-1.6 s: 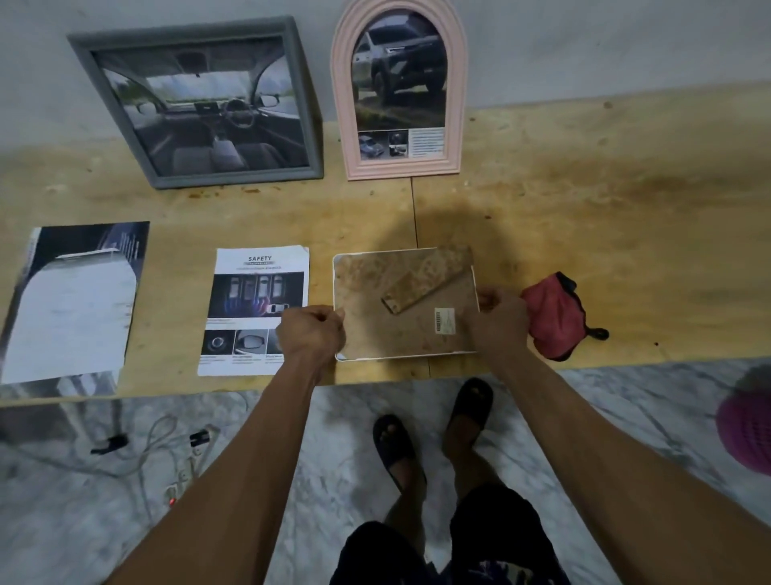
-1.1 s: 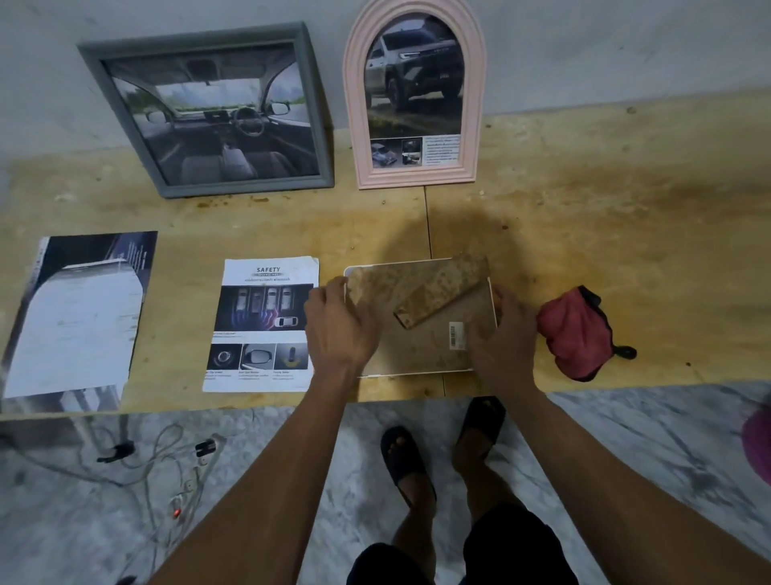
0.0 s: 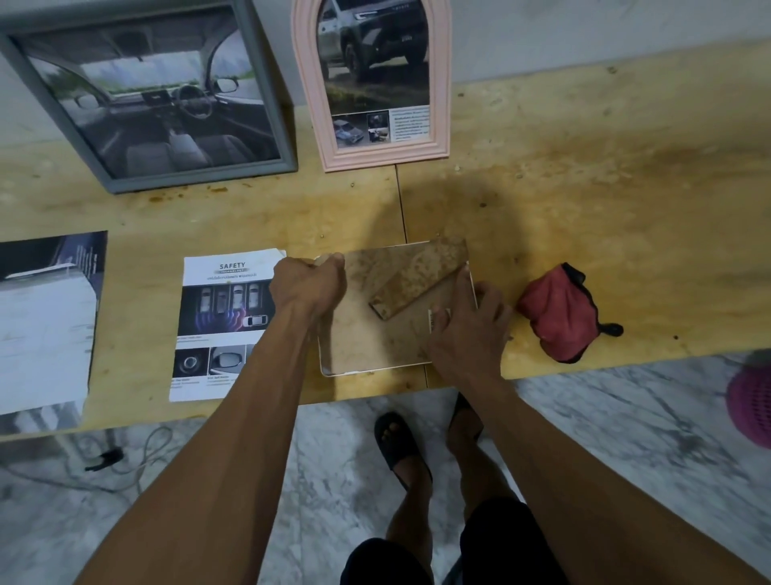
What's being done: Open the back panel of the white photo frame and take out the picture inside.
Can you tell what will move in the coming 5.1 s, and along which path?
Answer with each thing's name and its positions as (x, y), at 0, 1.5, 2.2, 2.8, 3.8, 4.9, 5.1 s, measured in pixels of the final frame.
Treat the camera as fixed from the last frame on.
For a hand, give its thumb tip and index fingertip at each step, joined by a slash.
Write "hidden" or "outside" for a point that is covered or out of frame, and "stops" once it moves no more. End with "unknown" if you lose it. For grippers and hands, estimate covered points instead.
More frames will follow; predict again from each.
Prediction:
brown backing board with stand: (395, 306) (394, 304) (366, 307) (355, 306) (512, 225) (513, 225) (532, 201)
left hand: (340, 251)/(325, 275) (358, 300)/(339, 316) (322, 308)/(308, 311) (298, 309)/(286, 305) (517, 215)/(466, 182) (435, 212)/(400, 196) (355, 267)/(329, 252)
right hand: (439, 307)/(470, 266) (446, 299)/(470, 260) (463, 304)/(464, 270) (460, 303)/(464, 269) (597, 190)/(630, 176) (532, 212)/(555, 192) (455, 264)/(467, 240)

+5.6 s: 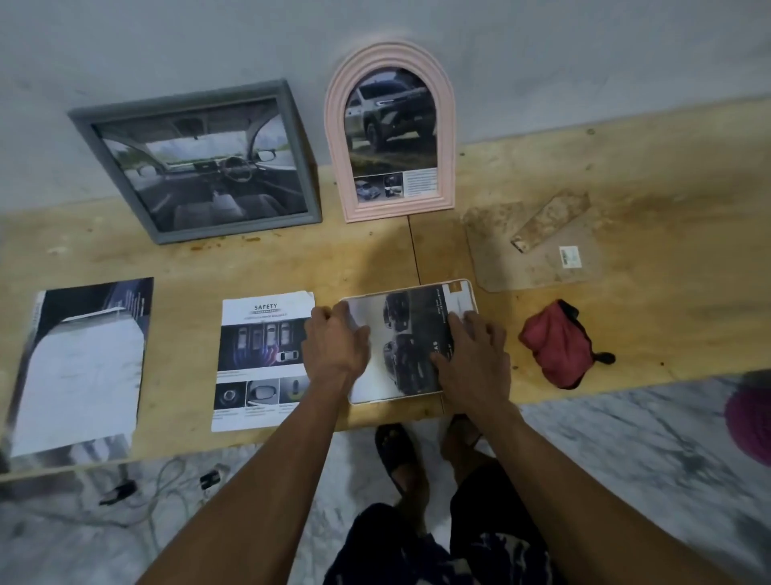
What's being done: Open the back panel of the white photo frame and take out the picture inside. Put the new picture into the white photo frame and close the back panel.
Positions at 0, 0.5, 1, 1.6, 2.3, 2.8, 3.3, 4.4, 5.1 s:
Double Cab car picture: (407, 341) (410, 341) (406, 341) (398, 338) (355, 384) (235, 410) (40, 401) (70, 381) (80, 380)
left hand: (367, 324)/(346, 307) (368, 310)/(347, 305) (359, 319)/(351, 342) (348, 314)/(346, 328) (278, 337)/(277, 354) (203, 419)/(180, 409) (21, 411)/(4, 400) (86, 375)/(72, 361) (233, 358)/(214, 352)
right hand: (434, 351)/(453, 312) (435, 352)/(452, 312) (435, 350)/(451, 312) (444, 331)/(464, 306) (385, 315)/(387, 316) (305, 392)/(297, 391) (107, 395)/(97, 392) (174, 365)/(182, 354) (285, 355)/(310, 333)

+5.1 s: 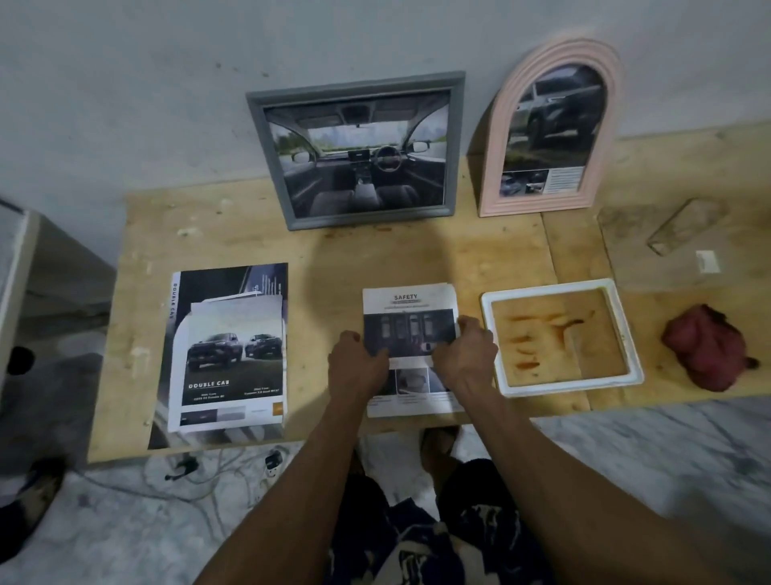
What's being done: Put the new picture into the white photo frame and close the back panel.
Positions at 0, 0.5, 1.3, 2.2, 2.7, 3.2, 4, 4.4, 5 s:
Safety picture with yellow truck on reverse: (412, 347) (408, 358) (500, 361) (549, 341) (540, 339) (535, 340) (535, 335) (535, 335) (498, 348)
left hand: (387, 348)/(360, 341) (383, 361)/(376, 352) (447, 362)/(421, 354) (531, 359)/(496, 332) (532, 364)/(493, 327) (545, 372)/(496, 323) (548, 370)/(498, 318) (560, 330)/(498, 307) (655, 240)/(608, 247)
right hand: (440, 348)/(455, 328) (435, 346)/(452, 327) (564, 367)/(573, 340) (633, 338)/(628, 317) (609, 334)/(617, 306) (600, 362)/(607, 305) (609, 348)/(609, 313) (645, 323)/(637, 295) (724, 242)/(733, 234)

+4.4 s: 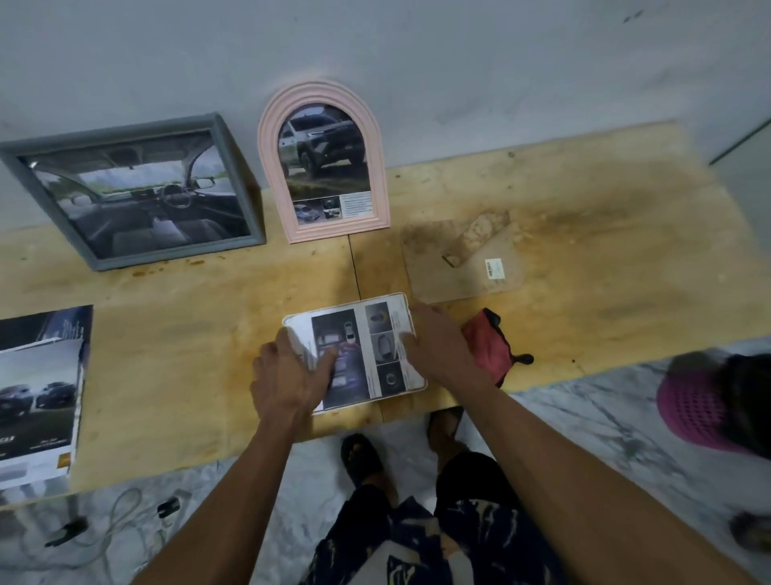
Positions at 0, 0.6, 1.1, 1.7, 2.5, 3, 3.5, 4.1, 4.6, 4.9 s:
brown backing board with stand: (463, 257) (458, 256) (460, 258) (394, 304) (380, 357) (383, 344) (368, 349) (352, 355) stops
Safety picture with yellow truck on reverse: (355, 352) (322, 368) (322, 368) (322, 368) (322, 368) (322, 368) (322, 368) hidden hidden hidden
left hand: (334, 348)/(284, 331) (435, 254)/(404, 263) (440, 247)/(414, 253) (356, 299)/(317, 293) (289, 360)/(270, 359) (287, 366)/(285, 358) (289, 364)/(285, 358) (302, 360)/(294, 363) (347, 381)/(287, 346) (349, 377)/(288, 345)
right hand: (408, 334)/(408, 307) (497, 250)/(513, 242) (493, 229)/(510, 237) (420, 275)/(452, 275) (390, 333)/(435, 303) (395, 322)/(438, 288) (375, 327)/(421, 305) (369, 335)/(407, 317) (390, 354)/(407, 319) (389, 354)/(399, 333)

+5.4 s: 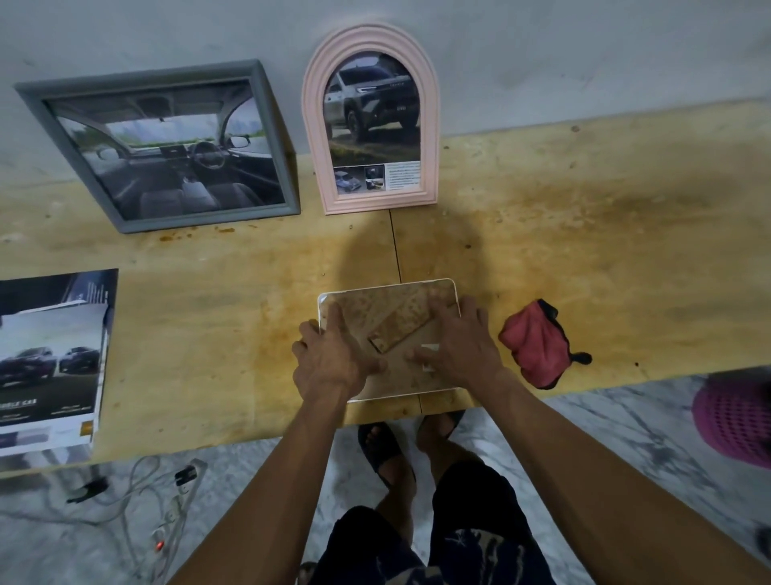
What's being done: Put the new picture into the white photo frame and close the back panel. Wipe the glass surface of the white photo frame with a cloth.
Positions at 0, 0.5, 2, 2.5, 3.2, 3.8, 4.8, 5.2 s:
white photo frame: (390, 340) (391, 341) (403, 268) (401, 327) stops
Safety picture with yellow truck on reverse: hidden hidden (403, 273) (401, 329) (401, 330) (406, 332) (400, 331) (400, 331)
red cloth with black trim: (536, 344) (536, 344) (536, 344) (536, 344) (536, 344) (541, 344) (426, 283) (413, 282)
left hand: (390, 363)/(337, 308) (391, 374)/(336, 308) (299, 279)/(309, 285) (345, 343)/(352, 335) (353, 345)/(345, 340) (357, 341)/(351, 334) (348, 323)/(335, 292) (347, 322)/(336, 292)
right hand: (407, 349)/(432, 294) (432, 371)/(443, 314) (468, 266)/(456, 250) (455, 325)/(447, 307) (456, 327)/(444, 322) (520, 332)/(531, 322) (422, 302)/(431, 273) (412, 299)/(412, 270)

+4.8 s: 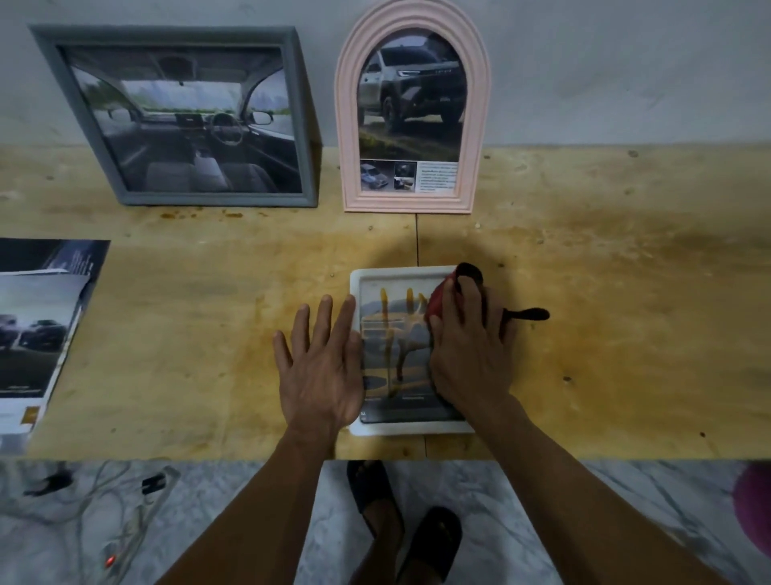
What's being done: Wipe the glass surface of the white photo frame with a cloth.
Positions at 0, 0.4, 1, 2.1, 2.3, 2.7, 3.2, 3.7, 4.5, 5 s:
red cloth with black trim: (452, 297) (436, 294) (383, 296) (450, 325) (444, 340) (411, 341) (379, 361) (451, 379) (386, 386) (419, 405)
right hand: (442, 321)/(457, 288) (430, 316)/(434, 283) (380, 304)/(376, 291) (455, 336)/(452, 330) (441, 354)/(445, 337) (406, 351)/(409, 329) (376, 384)/(366, 361) (460, 365)/(461, 351) (379, 398)/(371, 382) (424, 413)/(414, 402)

